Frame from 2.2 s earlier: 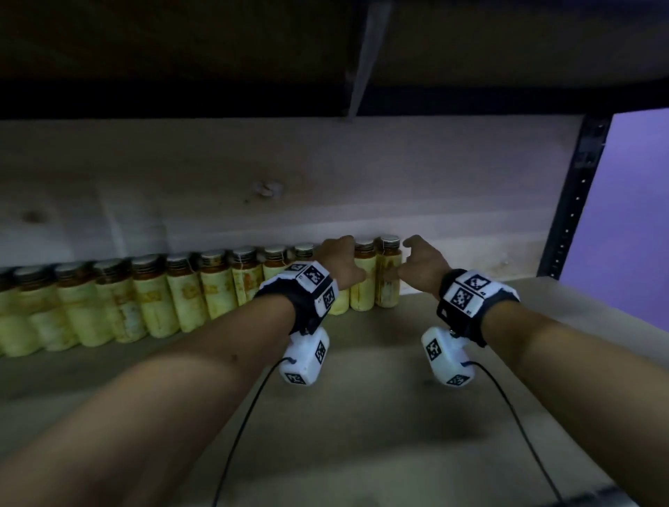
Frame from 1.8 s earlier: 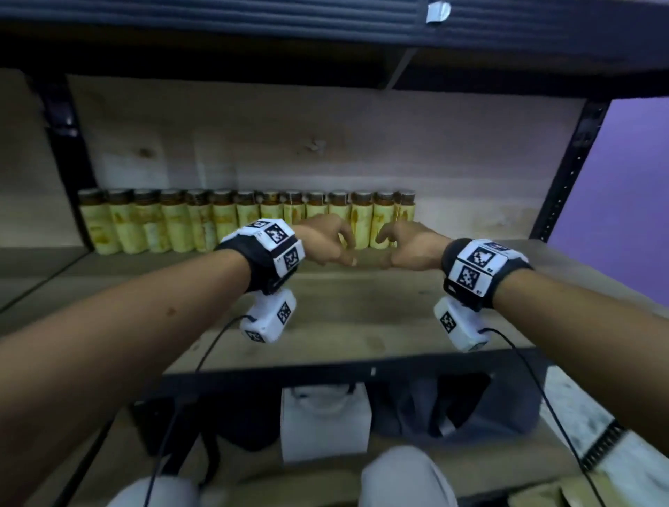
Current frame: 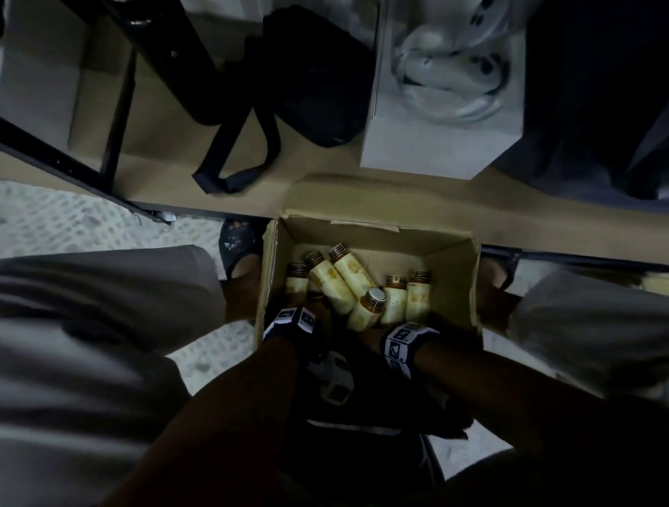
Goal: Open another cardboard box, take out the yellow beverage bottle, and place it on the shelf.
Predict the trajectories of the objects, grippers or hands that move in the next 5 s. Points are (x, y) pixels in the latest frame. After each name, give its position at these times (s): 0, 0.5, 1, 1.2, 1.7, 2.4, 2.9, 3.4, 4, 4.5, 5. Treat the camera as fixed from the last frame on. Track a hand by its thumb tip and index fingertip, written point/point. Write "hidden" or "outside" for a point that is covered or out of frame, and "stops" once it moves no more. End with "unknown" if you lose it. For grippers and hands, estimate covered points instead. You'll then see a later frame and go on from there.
yellow beverage bottle: hidden hidden (369, 314) (371, 315) (378, 321) (474, 290) hidden hidden hidden hidden hidden
yellow beverage bottle: hidden hidden (406, 316) (418, 309) (429, 337) (575, 348) hidden hidden hidden hidden hidden

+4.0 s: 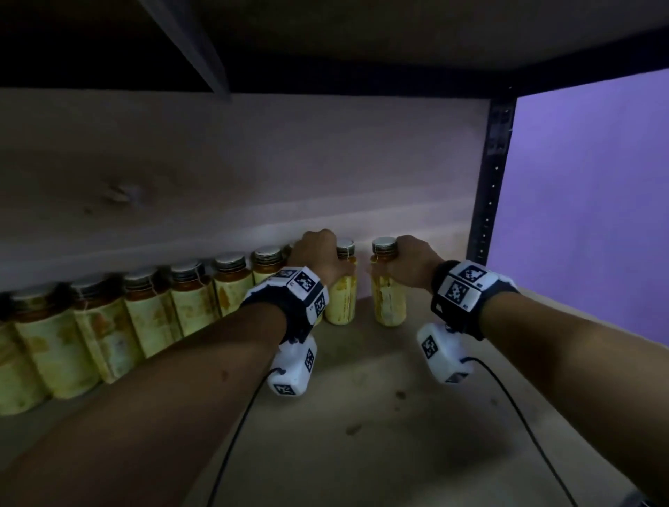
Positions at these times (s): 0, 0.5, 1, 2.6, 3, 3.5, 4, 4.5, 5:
yellow beverage bottle: (342, 284) (338, 281) (332, 267) stops
yellow beverage bottle: (388, 282) (361, 273) (361, 265) stops
left hand: (357, 267)/(334, 263) (342, 268)/(325, 254) (284, 336)/(275, 293) unknown
right hand: (366, 266)/(380, 265) (349, 244)/(363, 251) (340, 311)/(343, 292) outside outside outside outside outside unknown

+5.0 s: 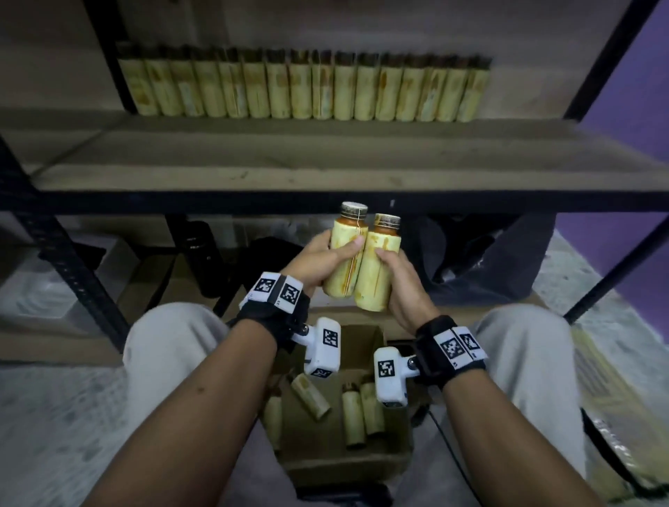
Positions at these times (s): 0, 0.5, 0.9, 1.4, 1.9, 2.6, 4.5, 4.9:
yellow beverage bottle: (346, 251) (443, 149) (496, 124) (501, 103) (493, 99) stops
yellow beverage bottle: (377, 263) (492, 155) (541, 123) (541, 103) (520, 91) (513, 98) stops
yellow beverage bottle: (272, 420) (272, 420) (272, 420) (272, 420) (272, 420) (272, 420) (272, 420) (286, 412)
left hand: (364, 237)/(366, 235) (481, 122)/(468, 109) (523, 108)/(507, 98) (523, 93)/(509, 79) (503, 84)/(497, 73) (461, 101)/(447, 98) unknown
right hand: (376, 247)/(373, 243) (484, 136)/(493, 126) (528, 118)/(542, 106) (530, 99)/(543, 95) (513, 89)/(523, 88) (499, 104)/(506, 93) (332, 388)/(334, 383) (307, 402)/(310, 389)

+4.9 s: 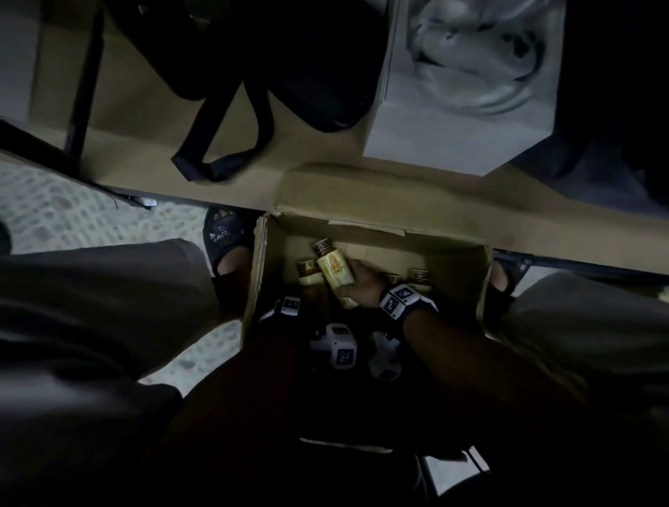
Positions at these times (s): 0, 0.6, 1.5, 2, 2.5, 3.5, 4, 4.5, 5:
yellow beverage bottle: (311, 286) (336, 284) (425, 307) hidden hidden hidden hidden hidden hidden
yellow beverage bottle: (337, 272) (366, 283) (492, 353) hidden hidden hidden hidden hidden hidden
right hand: (334, 294)/(340, 270) (354, 315)/(361, 297) (456, 328)/(462, 301) unknown

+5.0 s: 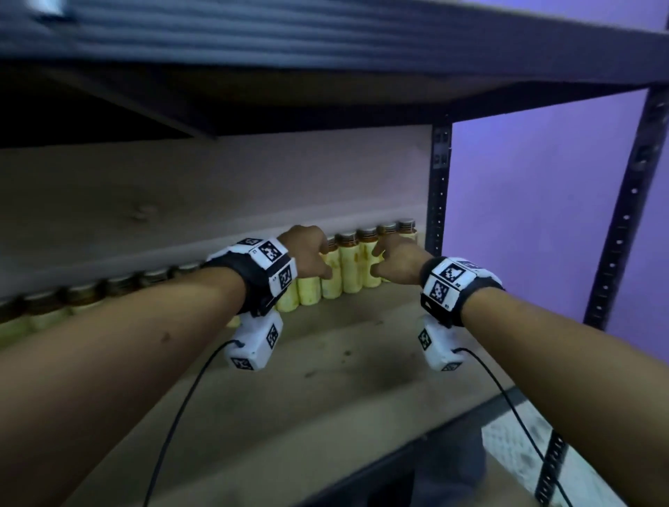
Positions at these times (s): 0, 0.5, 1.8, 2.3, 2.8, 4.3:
left hand: (332, 275)/(324, 255) (192, 502)/(173, 493) outside unknown
right hand: (373, 269)/(375, 250) (258, 466)/(279, 471) outside unknown

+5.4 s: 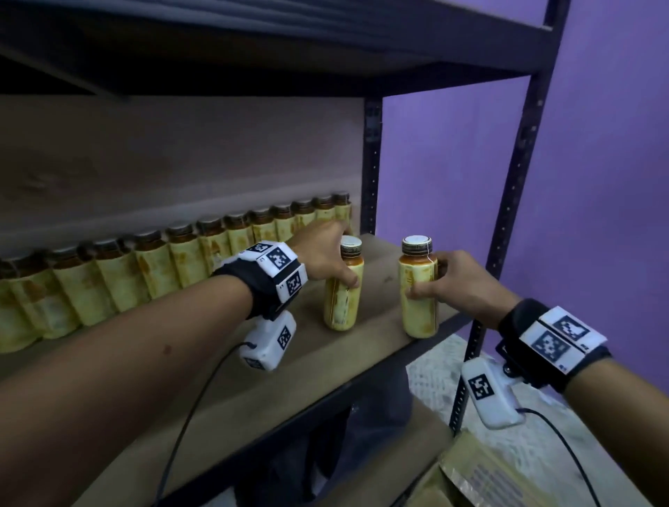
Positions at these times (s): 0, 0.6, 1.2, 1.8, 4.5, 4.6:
yellow beverage bottle: (345, 284) (364, 211) (356, 211) (356, 211) hidden hidden
yellow beverage bottle: (418, 289) (391, 223) (374, 218) (367, 207) hidden hidden
left hand: (362, 283)/(351, 247) (378, 210)/(362, 193) (350, 196)/(346, 184) (287, 253)/(280, 224) unknown
right hand: (407, 290)/(412, 275) (384, 221)/(396, 217) (368, 216)/(383, 216) (336, 248)/(349, 240) outside outside

